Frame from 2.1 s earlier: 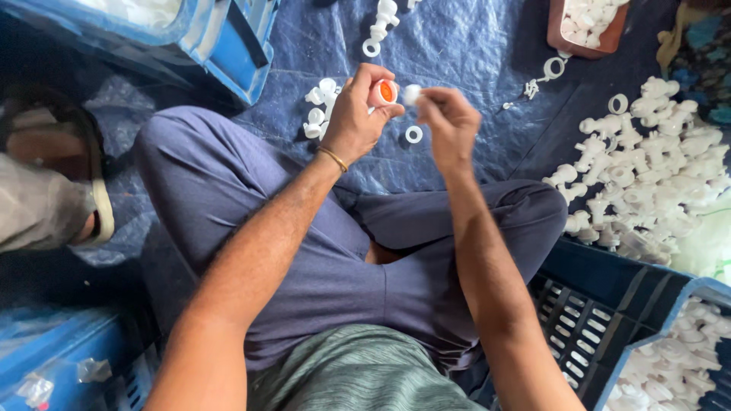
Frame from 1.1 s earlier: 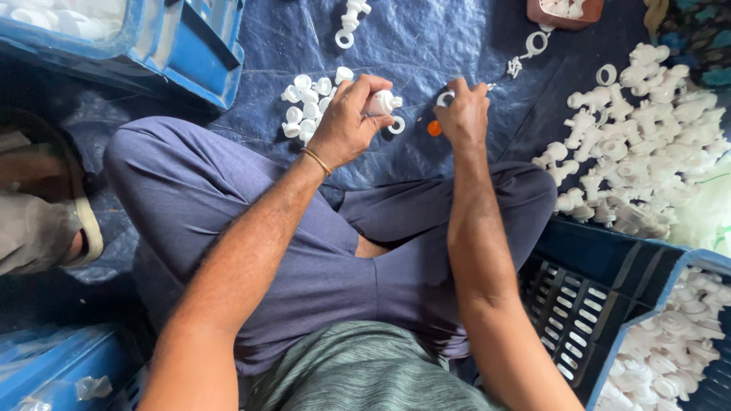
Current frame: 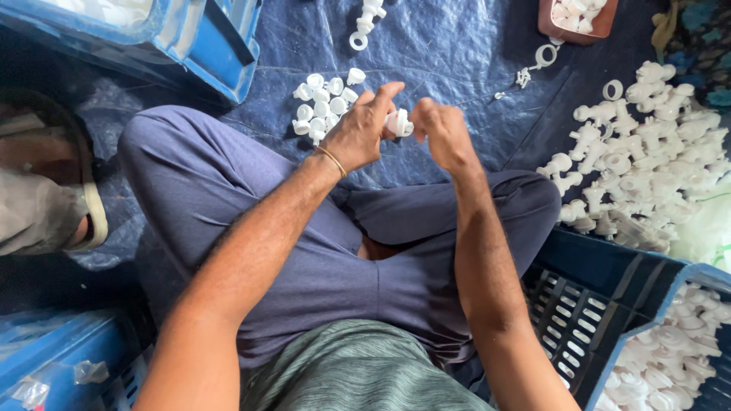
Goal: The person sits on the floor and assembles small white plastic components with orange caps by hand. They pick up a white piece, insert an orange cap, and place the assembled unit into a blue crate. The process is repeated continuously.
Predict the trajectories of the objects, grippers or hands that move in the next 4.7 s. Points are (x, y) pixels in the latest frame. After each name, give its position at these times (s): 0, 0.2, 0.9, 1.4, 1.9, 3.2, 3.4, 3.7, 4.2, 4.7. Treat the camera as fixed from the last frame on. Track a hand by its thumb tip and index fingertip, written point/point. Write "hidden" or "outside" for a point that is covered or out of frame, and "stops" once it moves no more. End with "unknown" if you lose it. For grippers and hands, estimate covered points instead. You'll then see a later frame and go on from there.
white plastic tap body: (393, 122) (389, 119) (369, 135) (370, 140) (547, 103) hidden hidden hidden hidden hidden
white plastic ring nut: (402, 122) (399, 120) hidden hidden (562, 91) hidden hidden hidden hidden hidden
orange cap: (442, 136) (442, 136) (442, 136) (442, 136) (442, 136) (441, 122) (415, 104) (395, 111) (393, 109) (382, 99)
white plastic tap body: (370, 14) (370, 14) (370, 14) (370, 14) (370, 14) (387, 93) (389, 101) (391, 114) (390, 113) (381, 106)
left hand: (384, 130)/(399, 84) (385, 128)/(396, 83) (378, 142)/(383, 89) (376, 150)/(382, 87) (382, 114)/(353, 53) (401, 105)/(391, 83) (398, 115)/(396, 91) (395, 124)/(401, 103) (396, 124)/(403, 99) (395, 118)/(391, 98)
right hand: (424, 99)/(412, 126) (411, 114)/(408, 113) (388, 122)/(391, 118) (390, 117)/(386, 121) (549, 119)/(534, 102) (438, 126)/(445, 117) (421, 112)/(420, 97) (399, 120)/(404, 110) (401, 116)/(402, 106) (499, 70)/(509, 55)

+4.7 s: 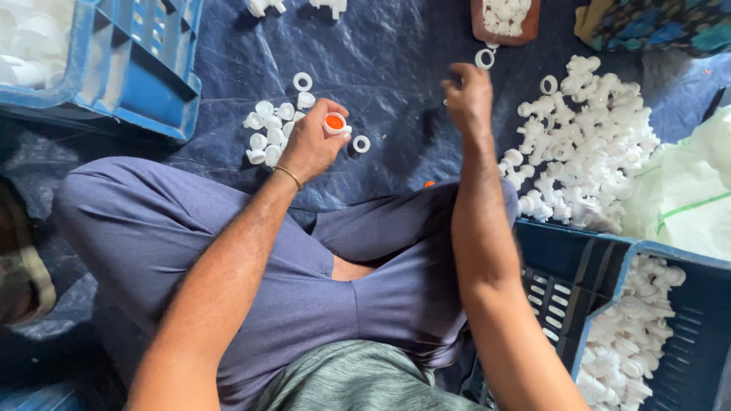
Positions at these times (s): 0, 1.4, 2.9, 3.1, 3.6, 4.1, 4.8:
white plastic tap body: (335, 124) (329, 117) (340, 119) (341, 121) (347, 109) (359, 126) (363, 130)
white plastic valve cap: hidden (349, 117) (348, 116) (349, 118) (355, 107) (362, 128) (368, 130)
white plastic ring nut: (484, 58) (484, 58) (484, 58) (484, 58) (487, 58) (362, 128) (366, 130)
left hand: (349, 136)/(343, 116) (345, 114)/(334, 115) (353, 130)/(347, 109) (355, 132)/(346, 111) (355, 125)/(351, 97) (359, 139)/(356, 103) (361, 140)/(361, 105)
right hand: (442, 78)/(450, 63) (347, 127)/(346, 109) (453, 63)/(459, 47) (487, 71)/(490, 48) (477, 62)/(482, 63) (365, 144)/(362, 114) (365, 146)/(366, 119)

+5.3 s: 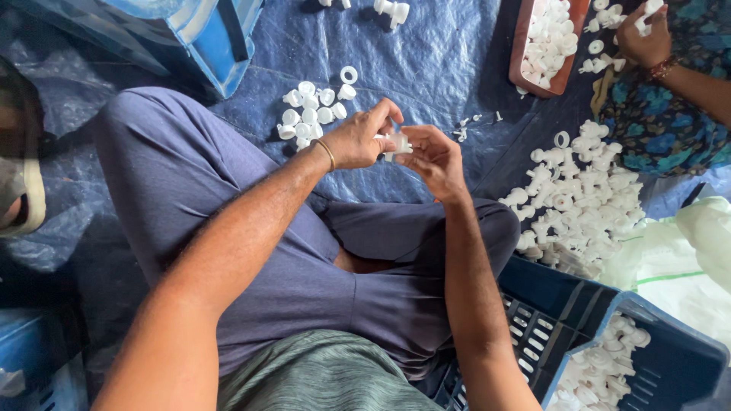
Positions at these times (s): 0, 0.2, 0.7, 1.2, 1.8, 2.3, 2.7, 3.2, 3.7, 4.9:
white plastic tap body: (392, 142) (393, 149) (392, 145) (390, 129) (385, 146) (380, 154) (382, 147) (374, 156) (378, 154) (441, 111)
white plastic ring nut: (401, 144) (399, 149) (401, 147) (400, 132) (392, 148) (386, 155) hidden hidden hidden hidden
left hand: (395, 145)/(396, 119) (392, 139)/(390, 122) (396, 150)/(393, 127) (392, 137)/(391, 119) (392, 150)/(390, 129) (383, 164)/(376, 159) (385, 165)/(376, 159) (372, 161)/(366, 152) (377, 164)/(372, 157) (392, 139)/(380, 106)
right hand: (397, 158)/(401, 132) (393, 162)/(400, 140) (407, 137)/(399, 148) (433, 135)/(399, 140) (401, 130)/(392, 139) (396, 130)/(394, 143) (393, 117)/(384, 141) (379, 130)/(371, 146) (384, 122)/(383, 129) (463, 81)/(477, 52)

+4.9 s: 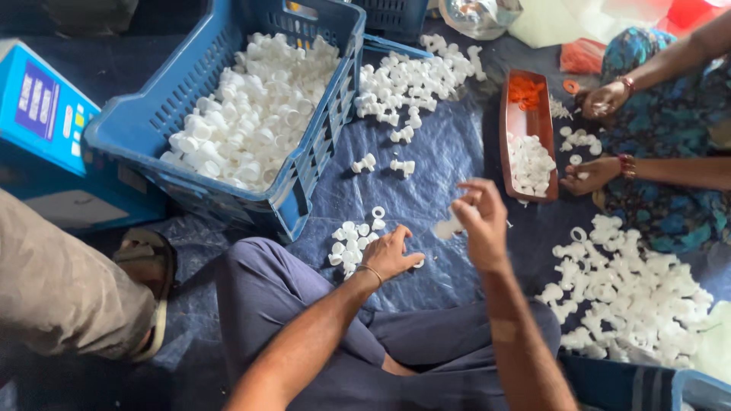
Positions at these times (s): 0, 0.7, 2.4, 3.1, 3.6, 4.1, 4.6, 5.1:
white plastic tap body: (448, 228) (405, 258) (427, 263) (567, 267) hidden hidden hidden hidden
white plastic ring nut: hidden (411, 255) (434, 262) hidden hidden hidden hidden hidden
bunch of white tap bodies: hidden hidden hidden hidden hidden (398, 156) (401, 142) (421, 198)
left hand: (422, 257)/(408, 234) (407, 263)/(408, 259) (400, 258)/(402, 240) (270, 188)/(312, 176) (321, 204)/(330, 200) (417, 177)/(391, 125) (429, 162)/(424, 132) (446, 166)/(443, 152)
right hand: (457, 206)/(462, 186) (392, 257)/(404, 239) (418, 261)/(428, 251) (568, 270)/(564, 261) (562, 218)/(530, 208) (485, 210)/(483, 213) (469, 211)/(468, 215) (460, 213)/(455, 215)

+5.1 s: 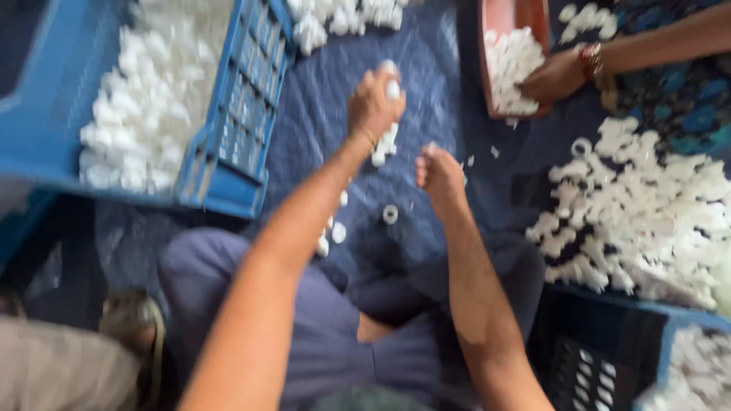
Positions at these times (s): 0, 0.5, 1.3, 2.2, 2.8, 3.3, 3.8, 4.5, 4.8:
bunch of white tap bodies: (386, 137) (373, 123) stops
white plastic tap body: (391, 82) (272, 187) (361, 226) (360, 226) (362, 217) (357, 213) (339, 200) (353, 206) (355, 209)
handful of orange caps: hidden hidden hidden (496, 25) (504, 28) (385, 189) (378, 199) (379, 193) (379, 193)
left hand: (404, 94)/(397, 77) (254, 163)/(276, 170) (375, 229)/(362, 221) (376, 230)/(365, 223) (377, 220)/(366, 217) (373, 214)/(360, 206) (357, 198)/(352, 192) (363, 207)/(364, 213) (364, 210)/(365, 217)
right hand: (430, 147)/(425, 151) (350, 213)/(343, 194) (439, 124)/(466, 100) (486, 52)/(487, 22) (498, 32)/(500, 16) (390, 186)/(387, 182) (403, 189)/(402, 171) (373, 209)/(371, 199) (376, 211)/(374, 200)

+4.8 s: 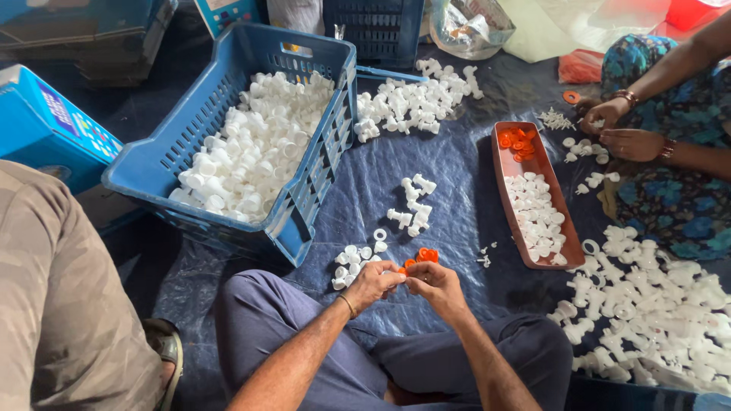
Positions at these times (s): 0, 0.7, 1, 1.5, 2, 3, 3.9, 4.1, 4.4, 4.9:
white plastic tap body: (394, 274) (400, 284) (400, 286) (387, 265) (366, 254) (389, 267) (386, 257) (392, 255) (392, 265) (398, 270)
orange cap: (402, 271) (407, 284) (406, 286) (389, 263) (365, 249) (388, 269) (386, 256) (396, 255) (399, 263) hidden
white plastic valve cap: hidden hidden hidden hidden hidden hidden (410, 254) (415, 251) (405, 263) (407, 270)
left hand: (403, 276)/(402, 283) (407, 295)/(408, 273) (410, 301)/(412, 275) (393, 267)/(399, 258) (358, 232)/(371, 237) (402, 263)/(397, 258) (397, 260)/(397, 249) (397, 258)/(399, 244) (408, 275)/(403, 252) (407, 279)/(409, 259)
right hand: (410, 280)/(409, 271) (414, 292)/(416, 282) (410, 292)/(415, 283) (447, 259)/(448, 257) (415, 276)/(418, 270) (409, 259)/(408, 262) (418, 256)/(417, 254) (423, 257)/(422, 254) (413, 266)/(414, 263) (412, 272)/(413, 269)

